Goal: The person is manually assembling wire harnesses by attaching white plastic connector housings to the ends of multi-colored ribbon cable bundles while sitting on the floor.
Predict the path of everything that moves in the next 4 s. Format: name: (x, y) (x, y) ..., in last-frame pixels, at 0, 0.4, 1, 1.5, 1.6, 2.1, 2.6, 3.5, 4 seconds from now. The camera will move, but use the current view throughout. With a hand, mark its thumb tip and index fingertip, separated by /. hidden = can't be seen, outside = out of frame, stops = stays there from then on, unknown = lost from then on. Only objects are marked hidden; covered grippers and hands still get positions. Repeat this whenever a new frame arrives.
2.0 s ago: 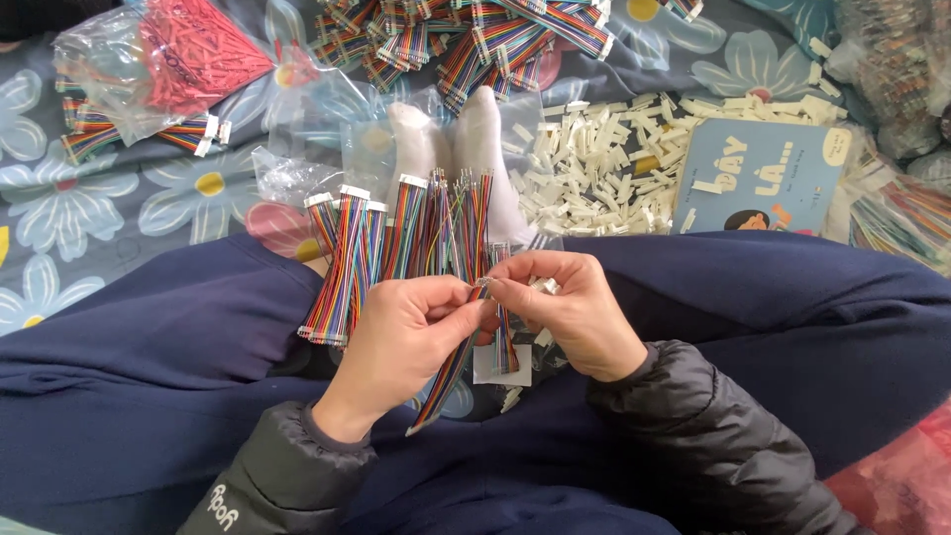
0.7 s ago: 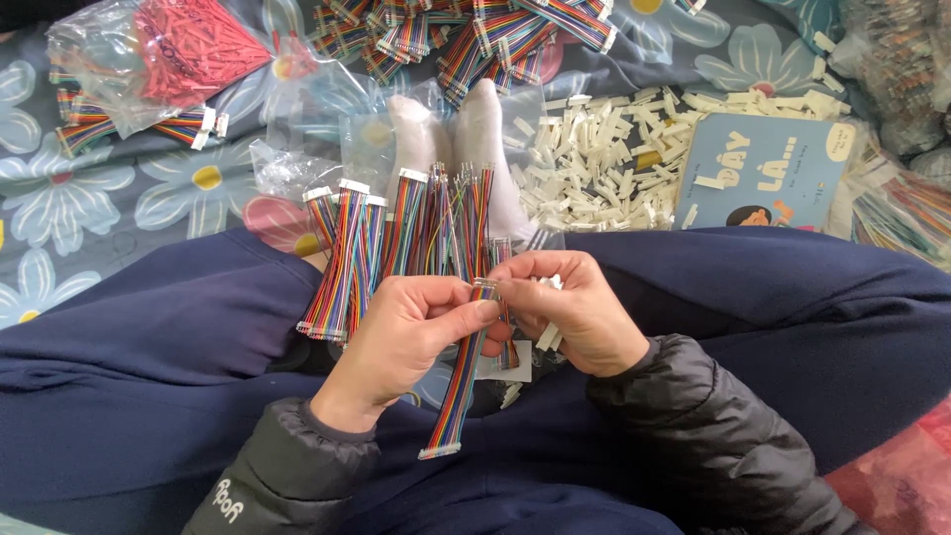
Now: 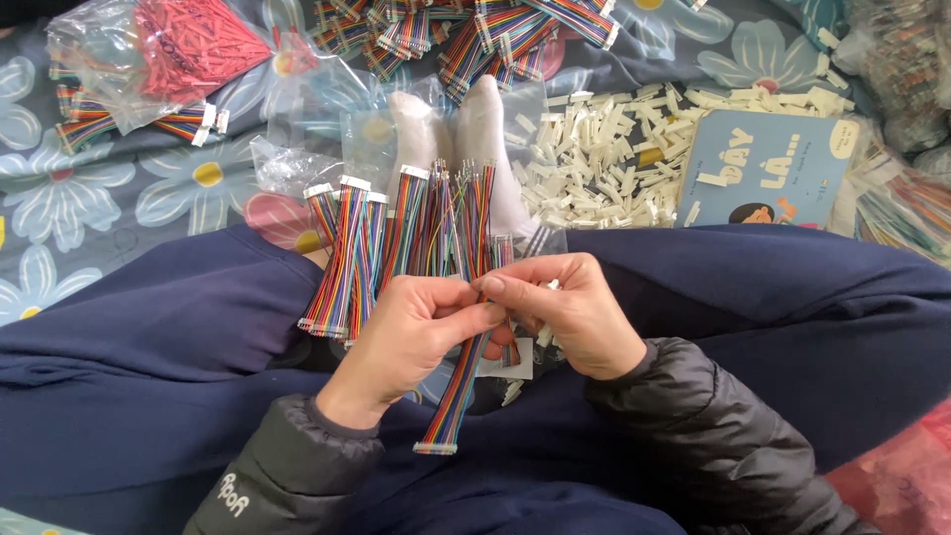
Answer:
rainbow ribbon cable: (461, 369) (448, 342) (437, 351) (436, 349) (432, 352) (408, 363) (405, 362) (396, 364) (395, 370)
handful of white connector housings: (547, 308) (541, 302) (541, 324) (541, 337) (541, 328) (553, 325) (553, 327) (545, 320) (532, 308)
white connector housing: hidden hidden (496, 294) (494, 300) (495, 302) (492, 304) (492, 307) (483, 309) (483, 302)
left hand: (506, 307)/(505, 322) (480, 289)/(488, 318) (484, 305)/(484, 326) (486, 310)/(488, 330) (484, 313)/(484, 333) (475, 330)/(475, 348) (473, 333)/(473, 350) (462, 334)/(465, 346) (466, 327)/(468, 343)
right hand: (493, 286)/(487, 286) (533, 247)/(489, 251) (497, 289)/(499, 298) (493, 299)/(465, 292) (493, 302)/(470, 289) (507, 306)/(492, 300) (507, 319)/(491, 304) (495, 319)/(487, 305) (484, 312)/(489, 304)

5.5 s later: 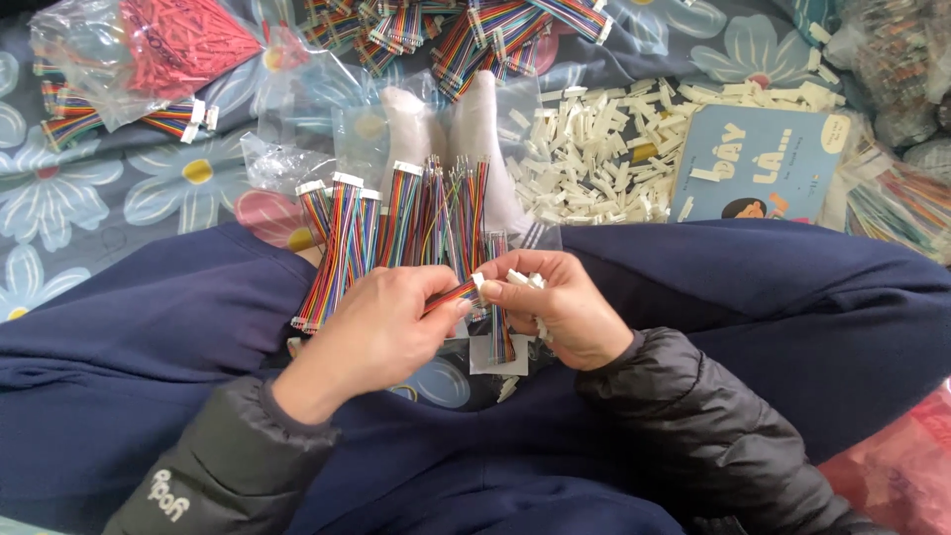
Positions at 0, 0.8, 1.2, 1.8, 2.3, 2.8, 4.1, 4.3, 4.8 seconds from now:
rainbow ribbon cable: (428, 308) (443, 284) (335, 268) stops
rainbow ribbon cable: (498, 312) (498, 312) (498, 312) (439, 246) (450, 198) (421, 235) (426, 345) (435, 332) (433, 340)
handful of white connector housings: (528, 291) (528, 288) (564, 256) (550, 337) (550, 329) hidden hidden (549, 267) (544, 290)
white connector housing: (478, 284) (464, 264) (371, 211) stops
left hand: (457, 305)/(449, 337) (452, 282)/(453, 305) (493, 282)/(465, 288) (424, 202)/(429, 220) (484, 271)/(517, 267) (440, 209)/(469, 227) (486, 281)/(501, 298) (494, 283)/(503, 309) (490, 278)/(498, 309)
right hand: (482, 288)/(482, 284) (479, 275)/(479, 268) (559, 202)/(528, 208) (478, 315)/(513, 347) (495, 296)/(497, 312) (470, 317)/(471, 334) (518, 239)/(490, 247) (494, 260)/(494, 261) (499, 248)/(482, 264)

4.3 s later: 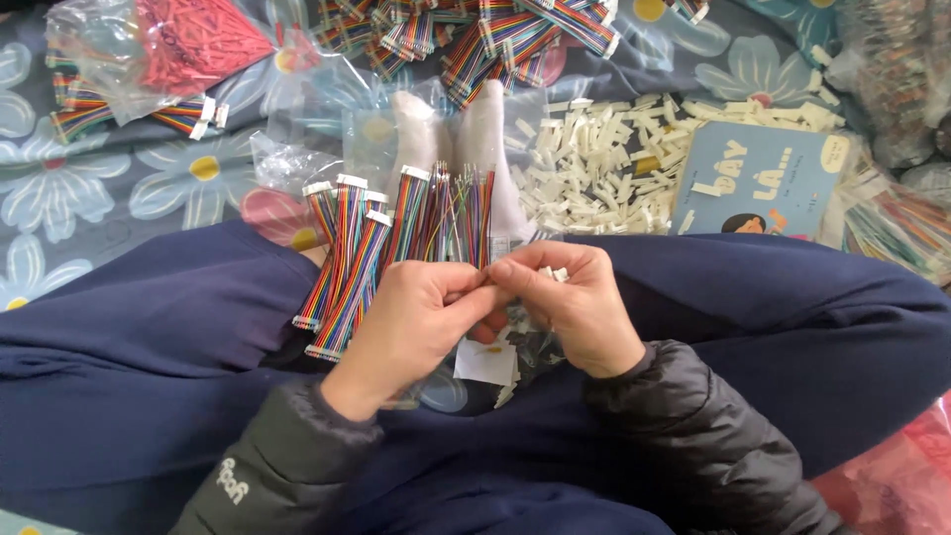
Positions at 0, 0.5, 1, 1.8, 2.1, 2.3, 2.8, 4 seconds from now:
rainbow ribbon cable: (444, 342) (442, 355) (455, 339) (442, 333) (434, 340) (433, 350) (405, 352) (395, 348)
handful of white connector housings: (553, 278) (548, 301) (545, 320) (537, 300) (536, 308) (539, 317) (559, 326) (544, 316)
white connector housing: hidden hidden hidden hidden (503, 273) (486, 284) (493, 299) (486, 308)
left hand: (500, 294)/(507, 318) (496, 288)/(503, 319) (499, 292)/(506, 326) (485, 284)/(490, 310) (485, 293)/(487, 317) (491, 312)/(492, 329) (482, 326)/(475, 349) (461, 331)/(469, 346)
right hand: (499, 270)/(498, 271) (504, 259)/(487, 273) (510, 251)/(501, 283) (541, 256)/(474, 236) (505, 278)/(482, 236) (501, 280)/(482, 268) (508, 305)/(493, 299) (501, 320)/(493, 309)

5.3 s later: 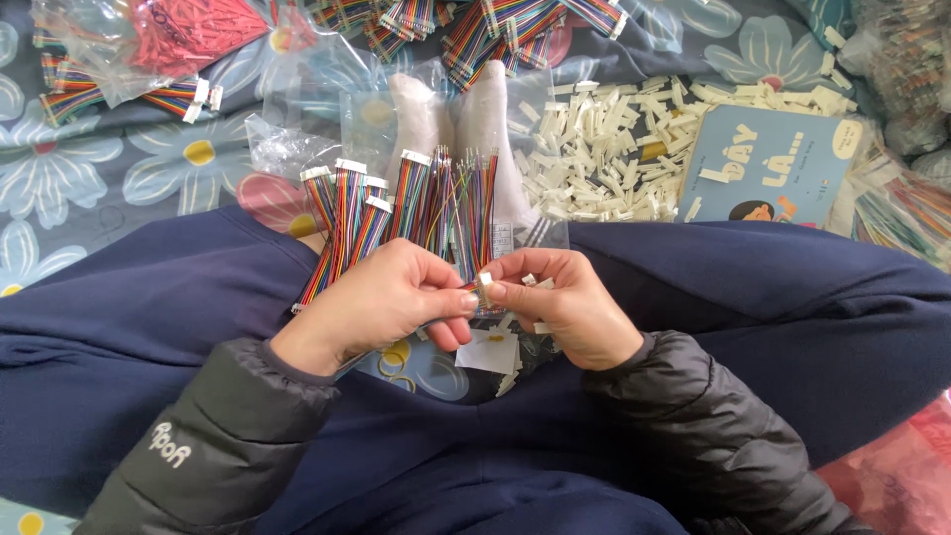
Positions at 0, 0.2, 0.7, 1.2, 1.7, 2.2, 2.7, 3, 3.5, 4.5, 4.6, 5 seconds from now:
rainbow ribbon cable: (401, 334) (403, 329) (400, 337) (434, 294) (454, 282) (455, 287) (380, 204) (369, 227) stops
rainbow ribbon cable: hidden hidden (486, 218) (486, 218) (486, 218) (486, 218) (486, 218) (495, 228) (478, 213) (509, 197) (518, 174) (483, 149)
handful of white connector housings: (536, 300) (529, 292) (533, 296) (530, 283) (531, 282) (530, 282) hidden hidden hidden (565, 267) stops
white connector housing: (484, 282) (480, 289) (479, 293) (482, 279) (484, 270) (481, 268) (369, 166) stops
small white paper label: hidden hidden hidden hidden hidden hidden (466, 302) (466, 302) (476, 317) (505, 314) stops
left hand: (464, 307)/(471, 329) (462, 312)/(469, 334) (456, 307)/(464, 330) (455, 310)/(457, 342) (470, 296)/(469, 335) (472, 296)/(463, 324) (425, 239)/(417, 226) (464, 272)/(458, 292) (455, 278)/(459, 294) (490, 260)/(486, 274) (505, 291)/(514, 262) (460, 239)/(477, 240)
right hand: (487, 290)/(487, 283) (475, 299)/(478, 292) (478, 303)/(478, 291) (485, 291)/(485, 282) (482, 279)/(483, 270) (484, 274)/(484, 270) (483, 291)/(501, 304) (480, 297)/(491, 303) (475, 296)/(481, 292) (524, 277)/(532, 291) (521, 277)/(526, 288) (563, 197)/(516, 212)

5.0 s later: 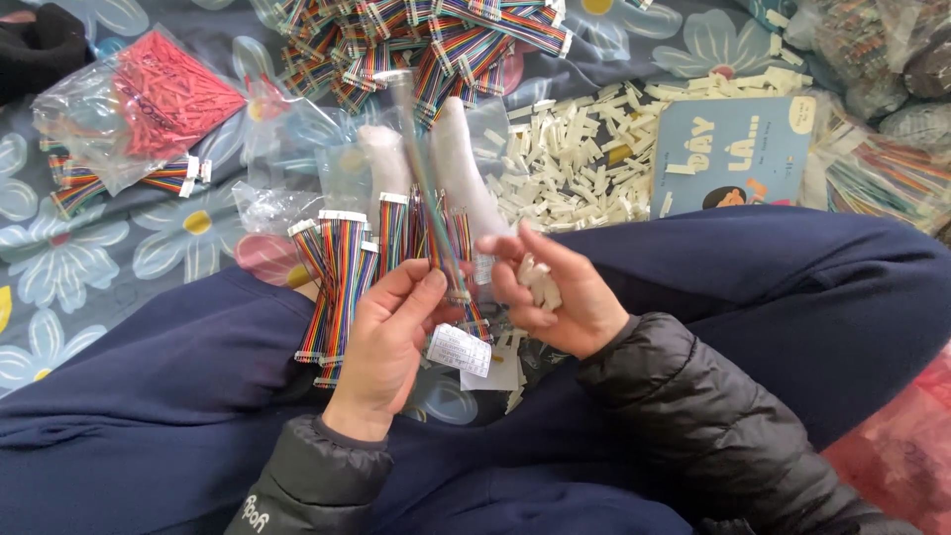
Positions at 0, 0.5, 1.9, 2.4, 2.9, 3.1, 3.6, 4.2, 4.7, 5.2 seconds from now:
rainbow ribbon cable: (429, 193) (468, 208) (398, 253) (382, 279) (427, 370) (433, 364) (424, 371) (408, 357) (400, 362) (393, 371)
handful of white connector housings: (538, 282) (535, 275) (500, 308) hidden hidden hidden (520, 314) (509, 291) (507, 303) (520, 326)
white connector housing: hidden hidden hidden hidden hidden hidden hidden hidden (487, 261) (468, 305)
left hand: (432, 274)/(450, 271) (464, 289)/(480, 295) (391, 224)/(417, 220) (375, 229)/(402, 231) (479, 305)/(487, 321) (478, 310)/(482, 322) (475, 311)/(478, 326) (454, 295)/(457, 311) (456, 311)/(462, 327) (455, 318)/(458, 332)
right hand: (525, 219)/(484, 239) (536, 219)/(493, 204) (454, 335)/(468, 339) (461, 358)/(458, 356) (478, 270)/(462, 287) (478, 270)/(471, 295) (480, 270)/(473, 302) (504, 240)/(466, 245) (499, 258)/(452, 251) (479, 313)/(451, 294)

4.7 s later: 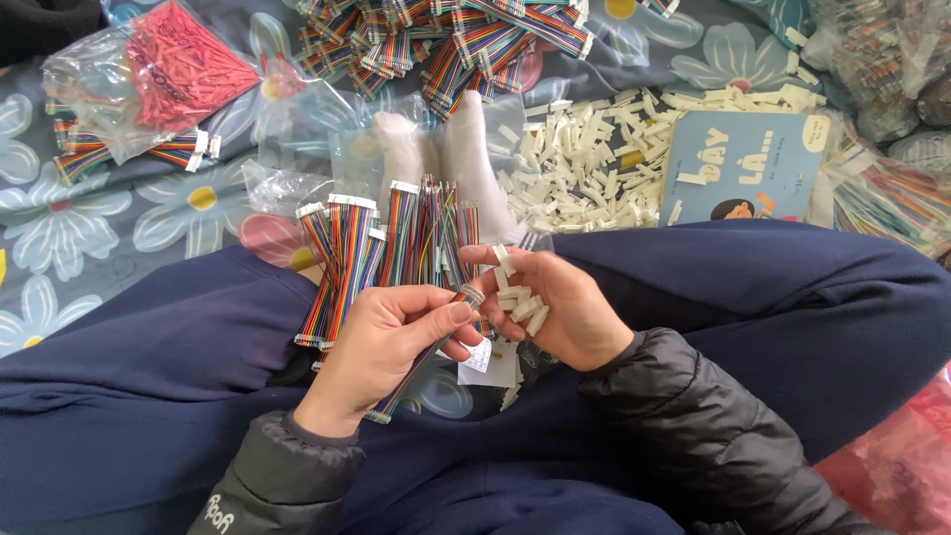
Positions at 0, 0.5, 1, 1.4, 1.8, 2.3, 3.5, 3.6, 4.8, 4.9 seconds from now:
rainbow ribbon cable: (422, 358) (414, 366) (412, 377) (406, 373) (403, 371) (401, 370) (400, 365) (398, 364) (410, 326) (395, 332)
handful of white connector housings: (520, 303) (532, 327) (533, 326) (543, 329) (543, 329) (544, 327) (514, 305) (510, 312) (510, 296) (507, 296)
white connector housing: (502, 260) (481, 303) (474, 315) (484, 313) (482, 312) (482, 310) (473, 307) (470, 319) (475, 299) (471, 300)
left hand: (471, 308)/(475, 325) (470, 316)/(472, 330) (484, 348)/(481, 365) (469, 344)/(464, 359) (470, 342)/(463, 359) (470, 340)/(463, 357) (463, 334)/(466, 352) (456, 341)/(459, 360) (450, 316)/(432, 337) (447, 309)/(432, 338)
right hand: (516, 258)/(466, 247) (491, 312)/(464, 291) (490, 323)/(481, 317) (497, 317)/(486, 311) (499, 317)/(486, 312) (499, 316)/(486, 311) (472, 318)/(475, 311) (465, 326)/(468, 318) (478, 303)/(476, 301) (477, 306)/(475, 304)

